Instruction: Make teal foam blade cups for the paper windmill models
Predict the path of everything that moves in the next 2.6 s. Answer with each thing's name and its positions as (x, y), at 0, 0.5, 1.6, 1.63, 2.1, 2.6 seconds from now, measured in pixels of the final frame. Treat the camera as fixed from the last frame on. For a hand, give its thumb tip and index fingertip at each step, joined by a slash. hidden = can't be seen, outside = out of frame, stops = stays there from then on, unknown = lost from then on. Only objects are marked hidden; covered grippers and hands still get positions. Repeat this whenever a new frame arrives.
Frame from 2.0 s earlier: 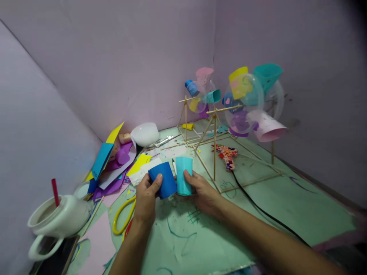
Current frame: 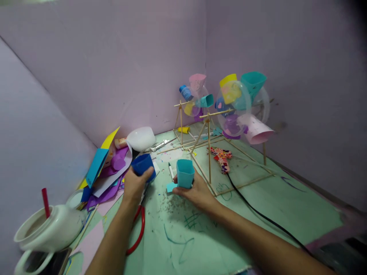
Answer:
teal foam cup: (185, 173) (181, 173) (172, 191) (172, 190) (177, 180) (178, 181)
dark blue foam cup: (143, 167) (143, 157) stops
scissors with red and yellow handles: (140, 214) (140, 214) (135, 210) (134, 210) (120, 212) (145, 209)
left hand: (155, 168)/(147, 164) (167, 169)/(157, 160) (125, 231)/(132, 206) (124, 231)/(130, 205) (132, 203)/(131, 199) (142, 211)/(149, 190)
right hand: (172, 189)/(178, 176) (174, 190)/(178, 166) (174, 206)/(171, 185) (175, 207)/(171, 185) (177, 188)/(174, 177) (177, 187)/(176, 179)

